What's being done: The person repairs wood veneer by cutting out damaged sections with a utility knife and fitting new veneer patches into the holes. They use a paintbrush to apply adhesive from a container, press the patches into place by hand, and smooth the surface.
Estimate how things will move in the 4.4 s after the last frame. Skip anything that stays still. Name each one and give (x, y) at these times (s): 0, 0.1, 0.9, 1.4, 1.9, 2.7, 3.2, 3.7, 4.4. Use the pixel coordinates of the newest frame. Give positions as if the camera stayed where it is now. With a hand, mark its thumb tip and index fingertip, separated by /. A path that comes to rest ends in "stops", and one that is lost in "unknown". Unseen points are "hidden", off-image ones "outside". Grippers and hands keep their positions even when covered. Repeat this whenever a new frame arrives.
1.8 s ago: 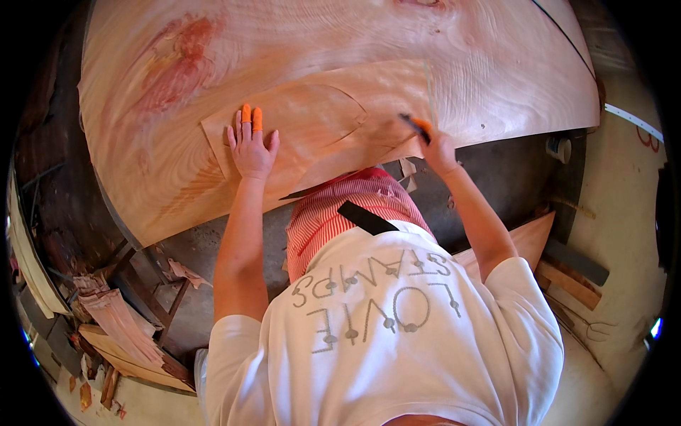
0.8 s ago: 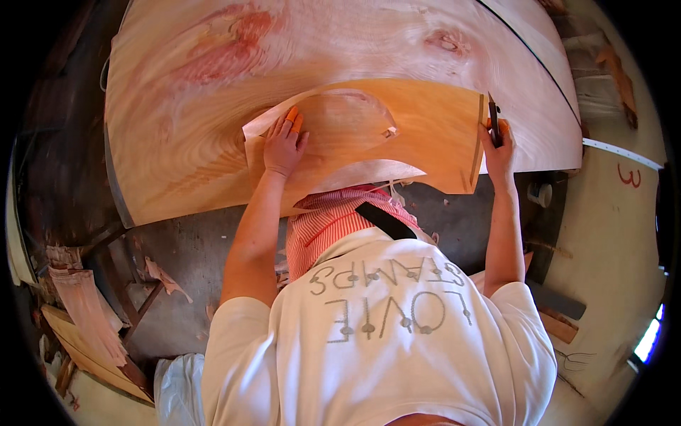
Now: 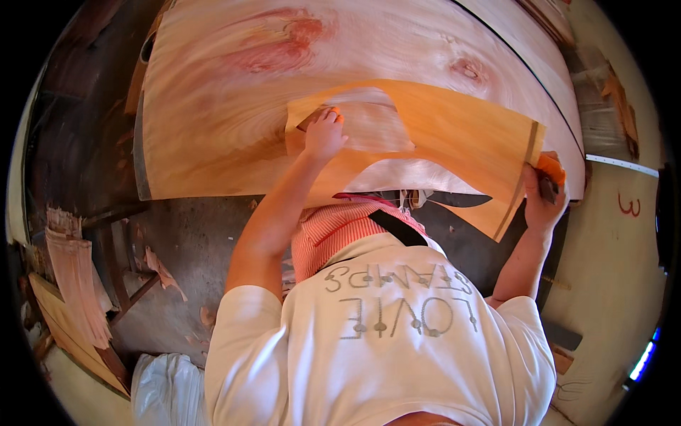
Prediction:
black utility knife: (547, 186) (562, 191) (592, 63) (537, 113) (621, 201) (626, 214) (583, 184) (506, 149) (354, 134)
thin veneer sheet with cutouts: (426, 144) (428, 147) (453, 69) (503, 53) (491, 49) stops
white tape strip: (623, 164) (623, 164) (623, 164) (623, 164) (623, 164) (647, 195) (582, 180) (518, 159) (333, 136)
left hand: (345, 137)/(340, 120) (346, 136)/(339, 122) (312, 101)/(314, 107) (320, 139)/(316, 128) (341, 162)/(338, 152) (359, 175)/(359, 164) (350, 170)/(350, 159) (314, 152)/(305, 131) (316, 151)/(306, 130)
right hand: (524, 167)/(533, 163) (536, 167)/(544, 163) (564, 56)/(569, 52) (532, 99)/(528, 105) (640, 186)/(641, 179) (635, 201)/(633, 194) (590, 175)/(588, 168) (497, 151)/(494, 154) (345, 144)/(334, 136)

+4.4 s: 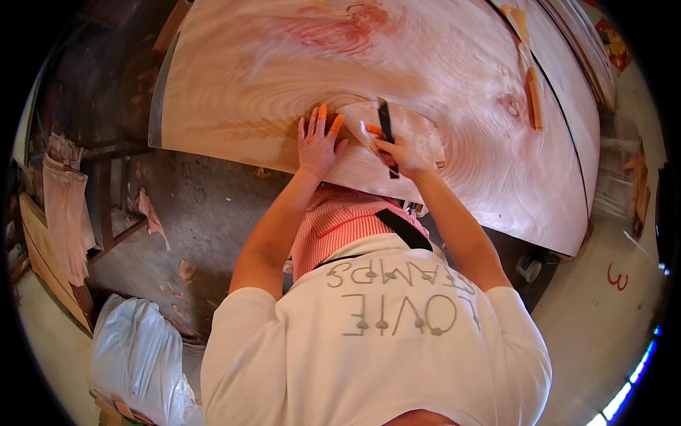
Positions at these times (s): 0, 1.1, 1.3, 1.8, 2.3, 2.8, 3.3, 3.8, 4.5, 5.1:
black utility knife: (387, 134) (402, 105) (424, 122) (421, 126) (427, 121) (406, 167) (445, 171) (440, 165) stops
white tape strip: (365, 130) (391, 110) (408, 110) (402, 113) (416, 129) (421, 148) (426, 167) (423, 167) (418, 166) (417, 166)
left hand: (344, 140)/(340, 117) (345, 140)/(337, 115) (367, 142)/(366, 119) (393, 136)/(398, 120) (393, 127)/(395, 120) (387, 194)/(395, 172) (399, 189)/(407, 167) (422, 185)/(432, 165) (414, 182)/(432, 163) (412, 180)/(424, 157)
right hand: (377, 142)/(367, 130) (396, 117)/(396, 123) (413, 119)/(409, 124) (409, 124)/(407, 134) (424, 133)/(424, 138) (396, 178)/(392, 182) (434, 174)/(429, 178) (427, 172)/(425, 176) stops

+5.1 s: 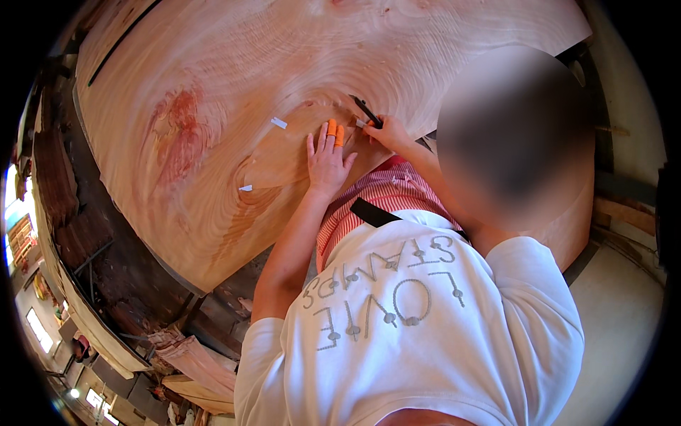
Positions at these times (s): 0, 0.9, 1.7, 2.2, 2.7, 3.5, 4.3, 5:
black utility knife: (368, 113) (368, 113) (367, 114) (369, 113) (385, 107) (386, 106) (370, 110) (402, 122)
white tape strip: (361, 124) (361, 123) (360, 124) (362, 123) (369, 113) (370, 112) (360, 122) (364, 121)
left hand: (354, 155)/(340, 129) (365, 162)/(358, 134) (363, 161)/(356, 133) (363, 162)/(355, 133) (367, 161)/(355, 132) (365, 161)/(356, 132) (364, 160)/(357, 131) (378, 159)/(371, 134)
right hand: (365, 129)/(369, 133) (366, 129)/(370, 130) (364, 128)/(369, 132) (367, 127)/(370, 130) (374, 116)/(372, 123) (375, 116)/(372, 123) (364, 124)/(367, 130) (394, 134)/(398, 137)

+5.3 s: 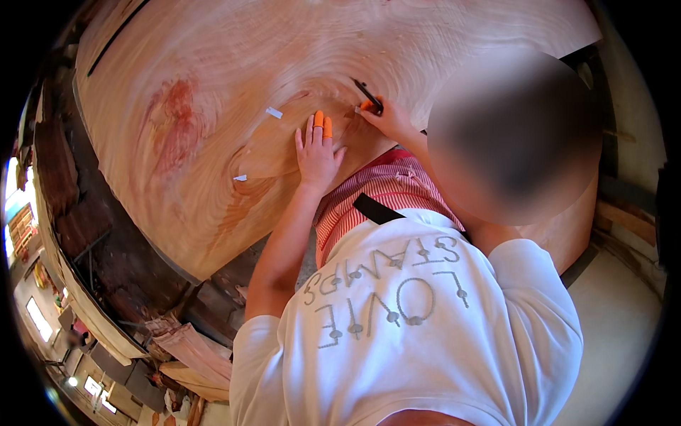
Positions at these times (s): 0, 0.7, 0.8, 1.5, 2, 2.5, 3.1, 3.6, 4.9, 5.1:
black utility knife: (369, 96) (376, 92) (375, 93) (338, 105) (337, 90) (472, 66) (362, 92) (333, 93) (406, 87) (421, 108)
left hand: (342, 149)/(328, 121) (337, 140)/(331, 133) (337, 140)/(331, 136) (328, 149)/(318, 148) (317, 165)/(303, 154) (324, 166)/(308, 146) (320, 196)/(301, 177) (264, 200)/(237, 194) (318, 190)/(298, 170) (316, 191)/(296, 171)
right hand: (364, 114)/(369, 107) (369, 109)/(369, 105) (368, 109)/(369, 105) (344, 120)/(346, 104) (345, 107)/(346, 99) (459, 84)/(463, 75) (361, 109)/(366, 95) (333, 111)/(335, 106) (402, 103)/(400, 97) (419, 121)/(415, 114)

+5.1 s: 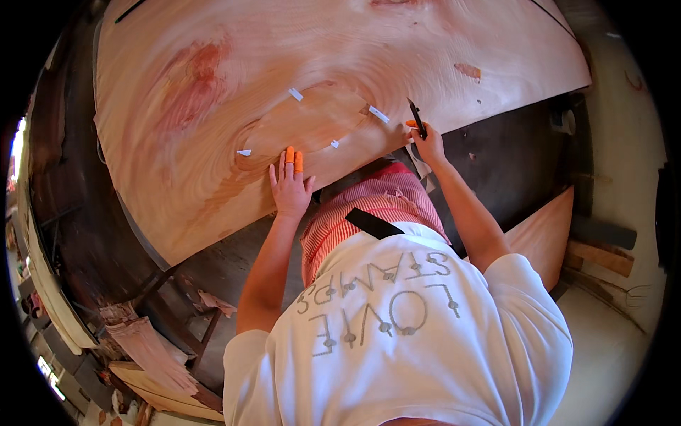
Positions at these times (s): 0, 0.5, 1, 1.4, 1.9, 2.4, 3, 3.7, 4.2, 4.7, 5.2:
black utility knife: (417, 119) (429, 108) (474, 92) (474, 90) (483, 82) (498, 63) outside outside (451, 84) (432, 89) (411, 76)
thin veneer sheet with cutouts: outside outside outside outside outside outside outside outside (446, 13) (378, 85) (302, 109)
small reddish veneer scrap: (467, 71) (467, 71) (467, 72) (471, 90) (475, 114) stops
left hand: (312, 177)/(299, 153) (361, 178)/(349, 152) (388, 165)/(373, 140) unknown
right hand: (414, 129)/(411, 125) (429, 117)/(423, 114) (473, 95)/(469, 87) (475, 92)/(473, 91) (481, 89)/(475, 90) (488, 57)/(482, 53) outside outside (444, 93)/(441, 83) (424, 92)/(419, 89) (400, 79)/(398, 79)

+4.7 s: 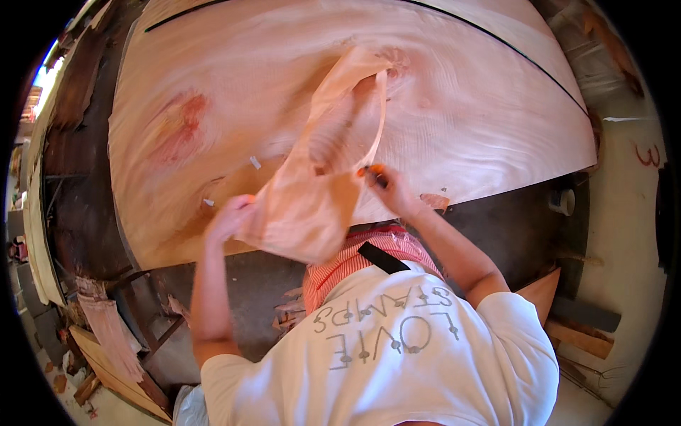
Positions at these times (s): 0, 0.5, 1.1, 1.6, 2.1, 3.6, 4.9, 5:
black utility knife: (378, 177) (372, 155) (363, 169) (361, 177) (369, 192) (337, 186) (334, 200) (345, 193)
thin veneer sheet with cutouts: (319, 170) (249, 188) (244, 210) (245, 210) (260, 203) (271, 198) stops
left hand: (256, 206)/(259, 208) (241, 226)/(224, 206) (239, 245)/(237, 241) (181, 212)/(179, 210) (194, 236)/(195, 230) (300, 196)/(291, 179) (302, 192)/(281, 178) (303, 193)/(280, 179)
right hand: (368, 180)/(364, 175) (360, 158)/(360, 157) (347, 172)/(352, 171) (344, 175)/(349, 178) (354, 189)/(357, 190) (337, 196)/(336, 195) (357, 208)/(343, 199) (367, 193)/(345, 192)

